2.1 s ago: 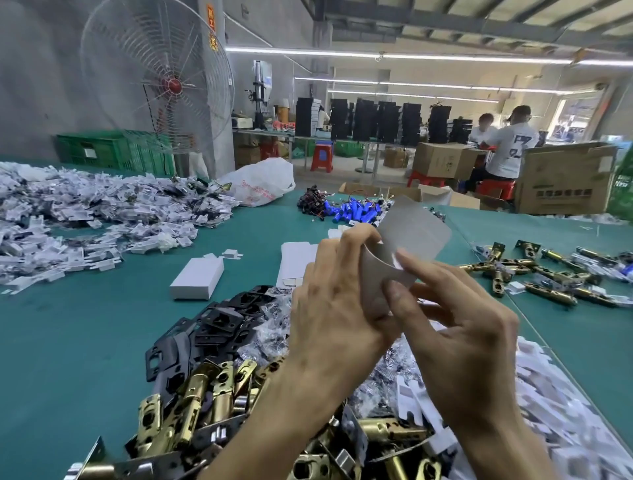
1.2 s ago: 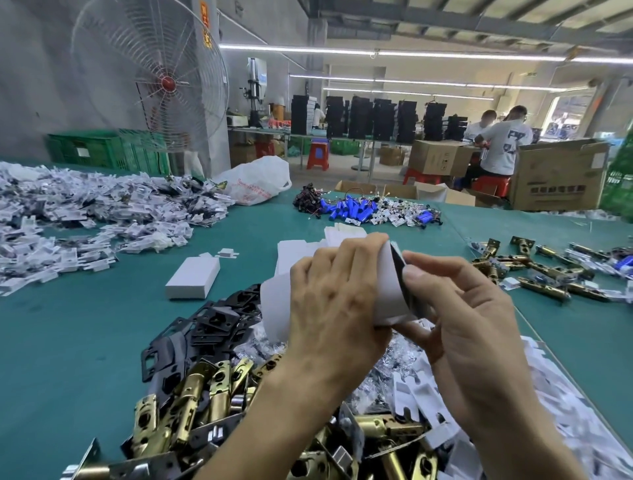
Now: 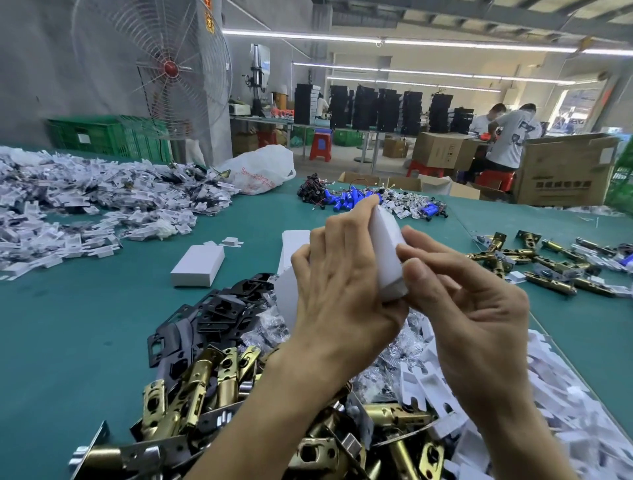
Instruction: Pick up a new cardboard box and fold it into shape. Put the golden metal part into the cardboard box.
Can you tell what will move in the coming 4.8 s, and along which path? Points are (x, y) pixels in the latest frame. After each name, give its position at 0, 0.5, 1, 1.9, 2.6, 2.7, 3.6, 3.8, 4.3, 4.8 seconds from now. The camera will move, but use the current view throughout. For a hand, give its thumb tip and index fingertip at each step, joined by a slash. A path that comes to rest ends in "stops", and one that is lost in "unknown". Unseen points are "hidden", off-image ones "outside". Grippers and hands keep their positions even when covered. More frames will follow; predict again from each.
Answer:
white cardboard box: (371, 265) (351, 271) (367, 237) (268, 205) (294, 217) (313, 213) (380, 317) (392, 313) (413, 303) (430, 317)
golden metal latch: hidden hidden hidden hidden (340, 328) (360, 310) (489, 236) (497, 244) (494, 246) (475, 260)
left hand: (408, 275)/(378, 195) (391, 286)/(392, 211) (346, 197)/(386, 232) (311, 202)/(259, 191) (345, 234)/(283, 202) (368, 253)/(303, 204) (414, 359)/(415, 289) (401, 342)/(412, 316) (413, 339)/(420, 284) (422, 337)/(436, 280)
right hand: (415, 277)/(399, 257) (393, 283)/(406, 277) (398, 279)/(429, 220) (309, 379)/(257, 348) (357, 325)/(354, 303) (388, 301)/(384, 277) (568, 248)/(541, 207) (574, 248)/(557, 205) (530, 233)/(555, 193) (484, 260)/(487, 224)

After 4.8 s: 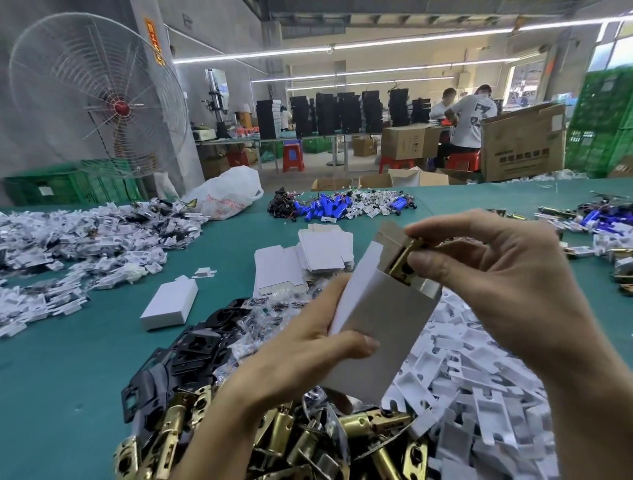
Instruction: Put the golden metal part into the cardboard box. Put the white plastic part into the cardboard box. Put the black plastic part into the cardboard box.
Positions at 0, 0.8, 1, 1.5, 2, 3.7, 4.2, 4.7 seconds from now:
white cardboard box: (381, 322) (358, 300) (311, 266) (258, 245) (343, 255) hidden (374, 309) (305, 269)
white plastic part: hidden hidden hidden (414, 394) (402, 204) hidden hidden hidden
left hand: (374, 344)/(383, 283) (362, 295)/(370, 276) (320, 261)/(319, 246) (233, 244)/(252, 221) (351, 285)/(341, 262) unknown
right hand: (413, 259)/(408, 225) (383, 269)/(364, 259) (401, 254)/(398, 229) (411, 381)/(407, 379) (427, 199)/(444, 190) unknown

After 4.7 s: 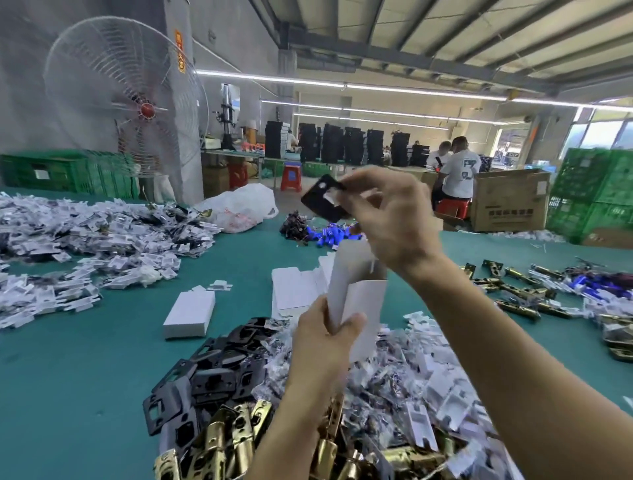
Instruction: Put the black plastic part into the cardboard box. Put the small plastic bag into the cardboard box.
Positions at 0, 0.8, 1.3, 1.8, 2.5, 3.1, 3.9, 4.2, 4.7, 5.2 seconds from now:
white cardboard box: (356, 302) (377, 314) (378, 296) (370, 295) (336, 291) (345, 303) (374, 315) (369, 311) (390, 361) (389, 380)
black plastic plate: (327, 198) (384, 278) (378, 268) (383, 290) hidden hidden hidden hidden hidden hidden
left hand: (362, 313)/(358, 309) (384, 327)/(376, 299) (395, 320)/(390, 288) (388, 320)/(378, 295) (350, 298)/(335, 289) (359, 313)/(343, 296) (388, 324)/(385, 307) (381, 313)/(372, 290) (398, 330)/(376, 294) (395, 349)/(391, 350)
right hand: (340, 189)/(335, 180) (382, 271)/(373, 264) (393, 252)/(387, 247) (389, 276)/(376, 277) (372, 359)/(362, 326) (414, 275)/(409, 254) (399, 279)/(371, 288) (406, 272)/(400, 252) (416, 340)/(408, 332) (410, 352)/(407, 354)

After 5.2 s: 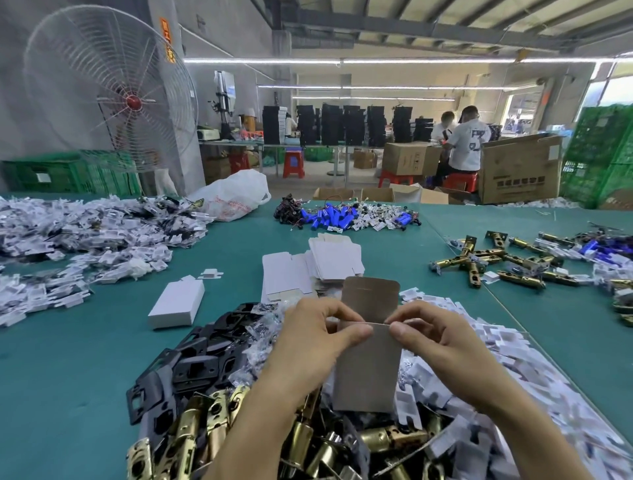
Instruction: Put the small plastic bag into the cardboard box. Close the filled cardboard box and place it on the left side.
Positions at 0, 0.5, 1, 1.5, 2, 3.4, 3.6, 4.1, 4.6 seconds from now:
white cardboard box: (367, 358) (370, 367) (369, 364) (370, 363) (371, 364) stops
left hand: (373, 326)/(368, 327) (369, 333)/(353, 325) (368, 337)/(356, 310) (361, 311)/(363, 306) (369, 326)/(367, 308) (366, 329)/(354, 310) (353, 332)/(358, 318) (361, 339)/(354, 322) (361, 342)/(363, 322)
right hand: (390, 328)/(386, 330) (395, 316)/(382, 314) (391, 327)/(385, 311) (389, 323)/(380, 313) (384, 319)/(384, 314) (373, 327)/(373, 329) (382, 328)/(374, 327) (381, 339)/(373, 328) (380, 335)/(370, 325)

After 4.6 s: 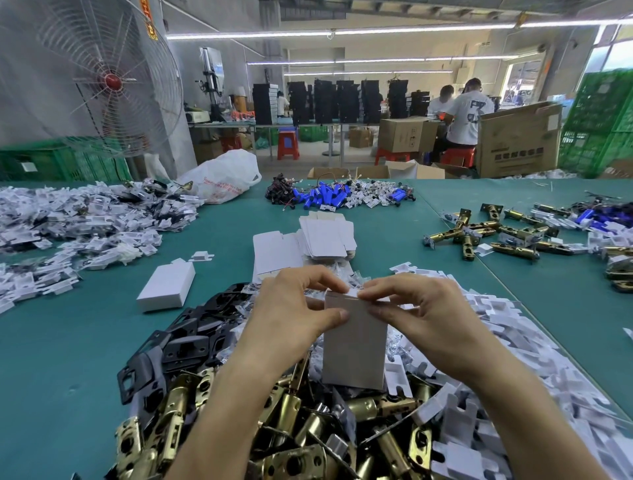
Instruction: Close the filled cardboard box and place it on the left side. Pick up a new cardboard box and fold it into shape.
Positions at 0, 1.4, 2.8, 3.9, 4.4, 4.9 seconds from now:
white cardboard box: (355, 340) (343, 255) (161, 281) stops
white cardboard box: (327, 236) (327, 236) (327, 236) (327, 236) (327, 236) (343, 228)
closed white cardboard box: (166, 286) (166, 286) (209, 273) (206, 267) (204, 275) (204, 275)
left hand: (348, 315)/(349, 295) (350, 251)/(323, 228) (185, 287)/(175, 279) (227, 277)/(216, 273) (332, 257)/(320, 236) (320, 234)/(318, 243)
right hand: (367, 307)/(356, 297) (408, 249)/(401, 231) (383, 274)/(370, 265) (362, 288)/(349, 278) (347, 325)/(347, 324) (356, 323)/(352, 326)

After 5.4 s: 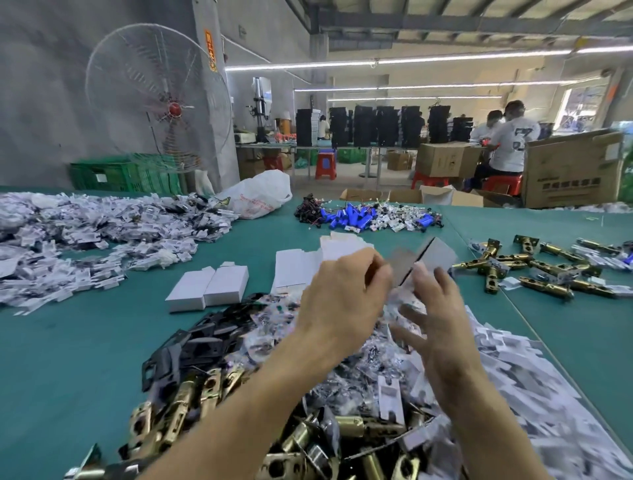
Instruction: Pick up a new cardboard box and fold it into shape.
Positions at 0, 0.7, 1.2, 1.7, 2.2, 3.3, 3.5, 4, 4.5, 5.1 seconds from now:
white cardboard box: (408, 267) (351, 270) (186, 249) (252, 277) (248, 242) (288, 269) (258, 272) (268, 289) (227, 278) (197, 281)
left hand: (388, 262)/(384, 281) (381, 265)/(366, 255) (325, 256)/(288, 229) (365, 312)/(343, 237) (381, 286)/(332, 222) (379, 320)/(355, 257) (385, 314)/(347, 240) (396, 323)/(351, 237) (384, 300)/(339, 226) (369, 300)/(332, 250)
right hand: (410, 264)/(426, 256) (396, 303)/(408, 252) (367, 322)/(333, 287) (372, 273)/(375, 236) (371, 275)/(369, 249) (411, 241)/(381, 254) (362, 276)/(361, 271) (380, 274)/(383, 279) (338, 285)/(339, 266) (321, 305)/(315, 264)

